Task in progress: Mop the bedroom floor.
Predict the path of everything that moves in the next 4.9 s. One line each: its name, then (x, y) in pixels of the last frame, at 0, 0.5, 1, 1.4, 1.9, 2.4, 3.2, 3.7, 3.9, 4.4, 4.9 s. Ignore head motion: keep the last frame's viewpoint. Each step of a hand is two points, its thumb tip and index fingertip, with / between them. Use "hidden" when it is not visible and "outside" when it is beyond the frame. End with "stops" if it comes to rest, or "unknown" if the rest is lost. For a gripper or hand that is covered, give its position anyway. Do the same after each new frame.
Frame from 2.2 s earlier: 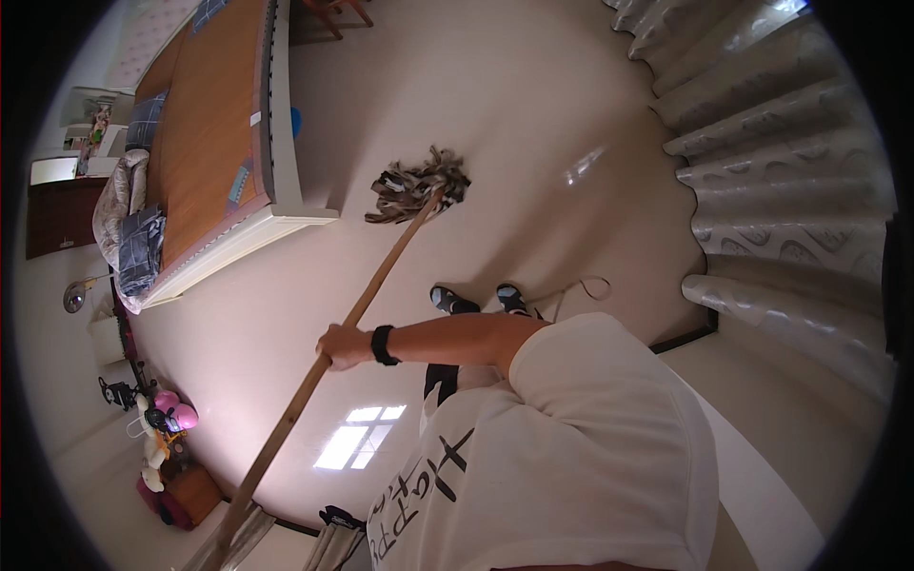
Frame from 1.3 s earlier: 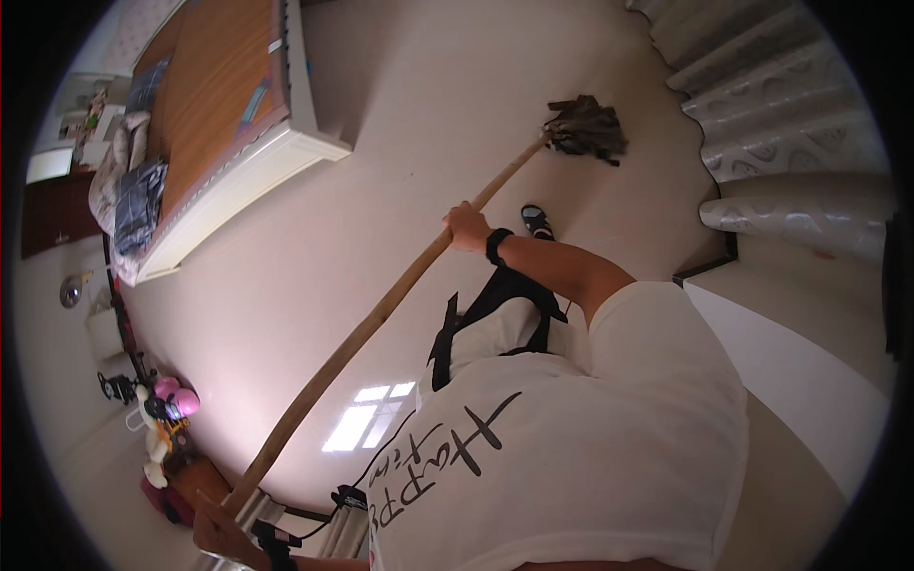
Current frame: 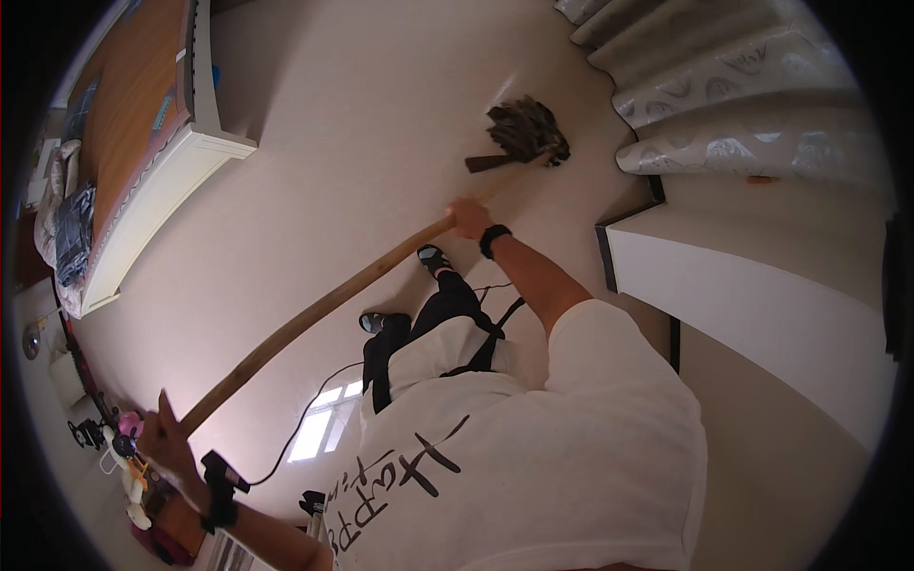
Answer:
wooden-handled rag mop: (433, 231) (355, 320) (198, 390) (149, 369) (116, 378) (121, 360) (94, 349) (94, 356) (88, 377) (93, 391) (109, 373)
left hand: (160, 392)/(167, 427) (135, 446)/(144, 479) (151, 529)/(162, 543) (137, 514)/(146, 526) (135, 545)/(146, 555) (116, 478)/(124, 487) (61, 404)/(64, 412) (101, 494)/(106, 498) (95, 489)/(101, 494) (96, 497)/(99, 500) (81, 449)/(83, 448)
right hand: (456, 220)/(454, 217) (418, 273)/(422, 270) (259, 309)/(261, 307) (196, 320)/(196, 318) (158, 386)/(155, 386) (148, 334)/(148, 332) (133, 322)/(133, 321) (118, 373)/(118, 373) (115, 389)/(114, 389) (108, 412)/(108, 409) (128, 368)/(129, 368)

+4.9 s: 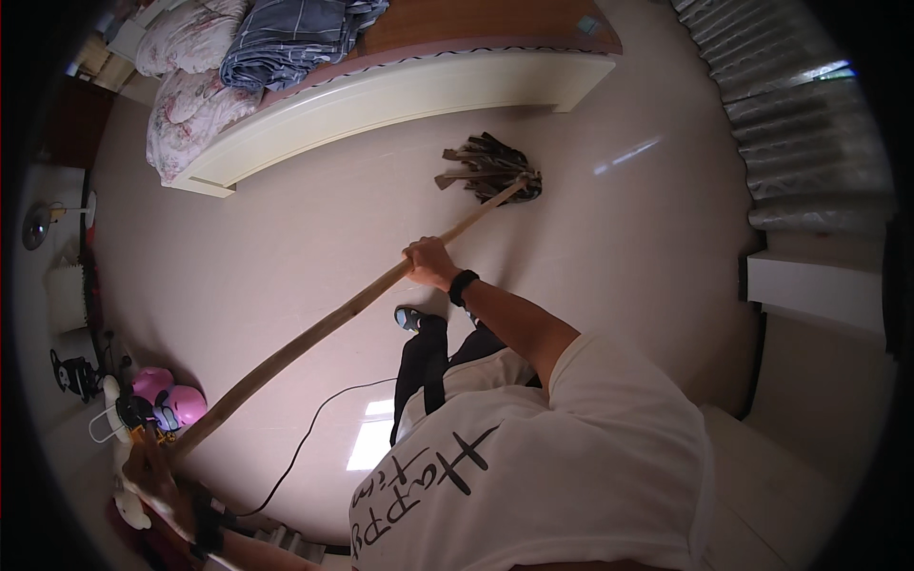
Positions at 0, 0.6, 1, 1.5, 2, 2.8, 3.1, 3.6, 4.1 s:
wooden-handled rag mop: (451, 234) (529, 328) (407, 432) (371, 504) (544, 409) (549, 468) (477, 516) (462, 511) (631, 410)
left hand: (147, 433)/(147, 431) (333, 457)/(327, 486) outside outside outside outside outside outside (556, 504)/(532, 512)
right hand: (407, 260)/(411, 260) (525, 301)/(525, 298) (386, 429)/(387, 428) (358, 504)/(356, 506) (491, 408)/(480, 399) (539, 424)/(535, 420) (439, 524)/(437, 524) (427, 536)/(423, 535) (614, 383)/(615, 379)

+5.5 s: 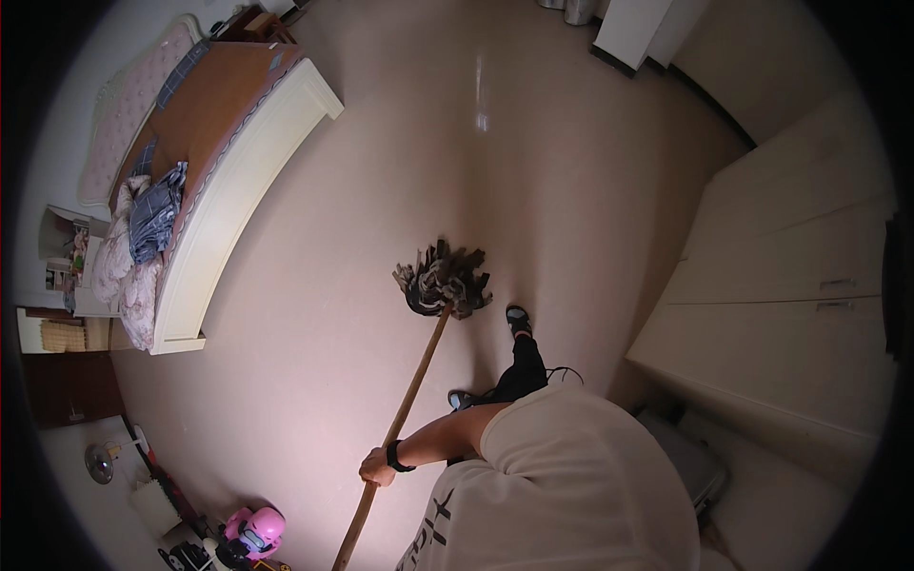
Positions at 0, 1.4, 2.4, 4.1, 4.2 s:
wooden-handled rag mop: (400, 418) (467, 361) (598, 252) (485, 473) (438, 461)
left hand: (283, 555)/(284, 558) (276, 566)/(266, 555) (377, 413)/(370, 428) (293, 500)/(279, 517) (224, 489)/(217, 503)
right hand: (378, 477)/(378, 476) (429, 393)/(428, 391) (545, 276)/(549, 277) (513, 426)/(523, 430) (471, 419)/(479, 422)

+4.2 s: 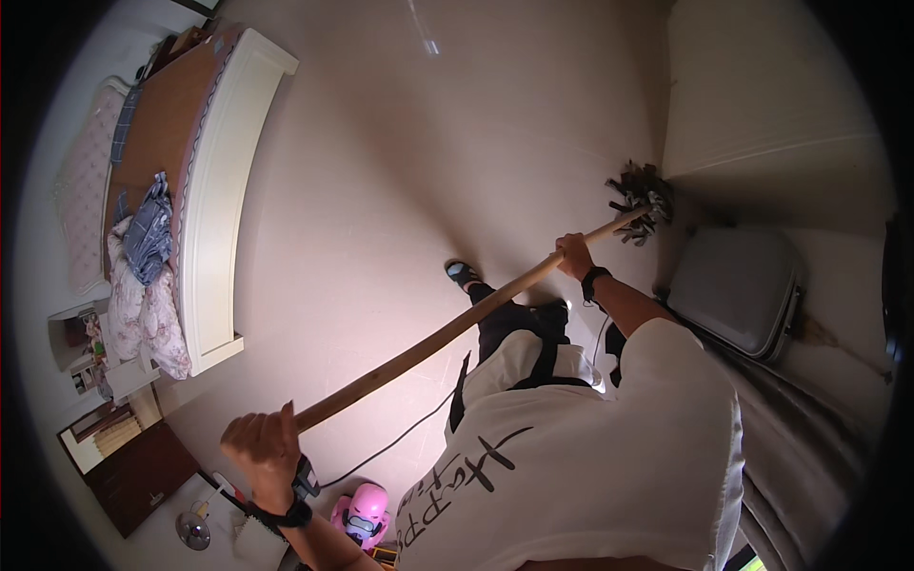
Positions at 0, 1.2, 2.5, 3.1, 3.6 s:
wooden-handled rag mop: (546, 267) (390, 323) (225, 439) (225, 492) (250, 463)
right hand: (550, 251)/(560, 250) (364, 352)/(365, 350) (258, 410)/(259, 412) (264, 514)/(263, 506) (251, 487)/(251, 483)

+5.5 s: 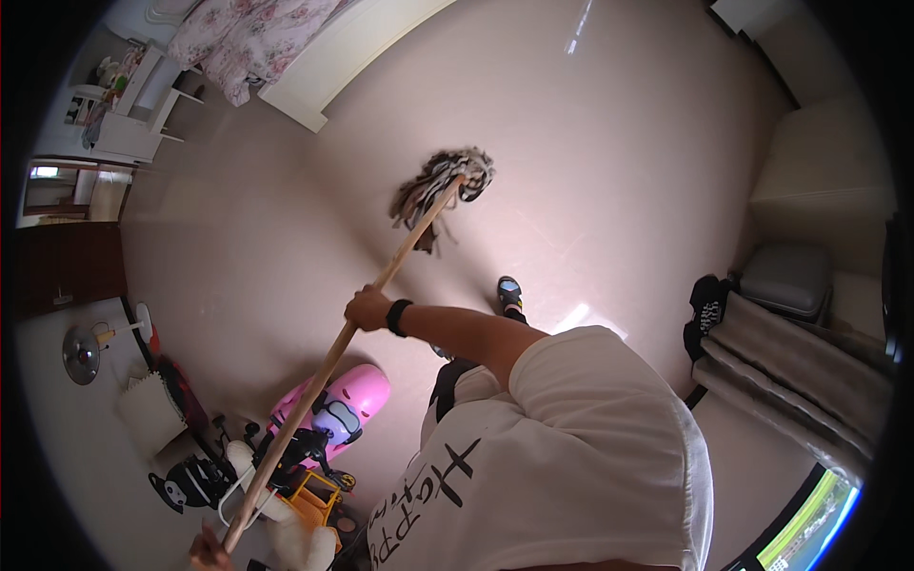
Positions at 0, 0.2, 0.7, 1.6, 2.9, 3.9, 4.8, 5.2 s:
wooden-handled rag mop: (388, 273) (446, 229) (491, 291) (404, 413) (480, 367) (667, 273) (575, 304) (622, 311)
left hand: (201, 522)/(211, 538) (284, 382)/(281, 406) (360, 426)/(352, 441) outside (273, 568)/outside (598, 318)/(588, 317) (103, 232)/(94, 236) (518, 132)/(451, 152)
right hand: (356, 330)/(355, 329) (453, 219)/(450, 220) (506, 268)/(499, 267) (372, 456)/(367, 453) (412, 392)/(411, 389) (655, 259)/(651, 259) (510, 276)/(512, 273) (602, 296)/(598, 290)

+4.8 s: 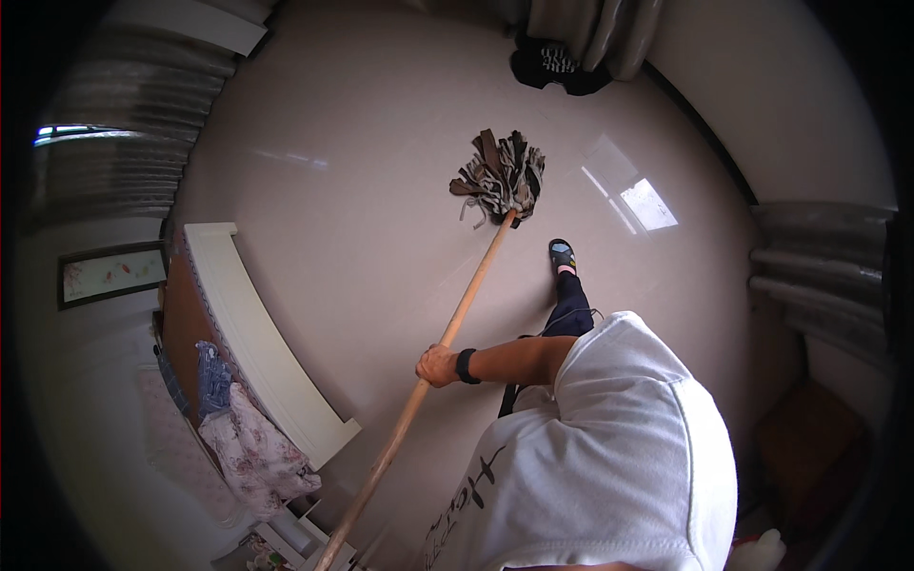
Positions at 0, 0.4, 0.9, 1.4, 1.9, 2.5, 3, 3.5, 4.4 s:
wooden-handled rag mop: (451, 330) (460, 281) (528, 279) (442, 285) (504, 161) (741, 194) (723, 273) (567, 302) (487, 348)
left hand: outside (262, 470)/(272, 494) (379, 467)/(382, 490) outside (188, 347)/(203, 413) (655, 53)/(641, 59) (666, 163)/(653, 162) (355, 488)/(351, 519) (249, 463)/(252, 480)
right hand: (433, 371)/(433, 367) (474, 266)/(469, 269) (540, 258)/(540, 257) (436, 316)/(435, 317) (484, 176)/(483, 174) (713, 196)/(717, 203) (698, 284)/(700, 287) (540, 279)/(536, 271) (502, 308)/(498, 301)

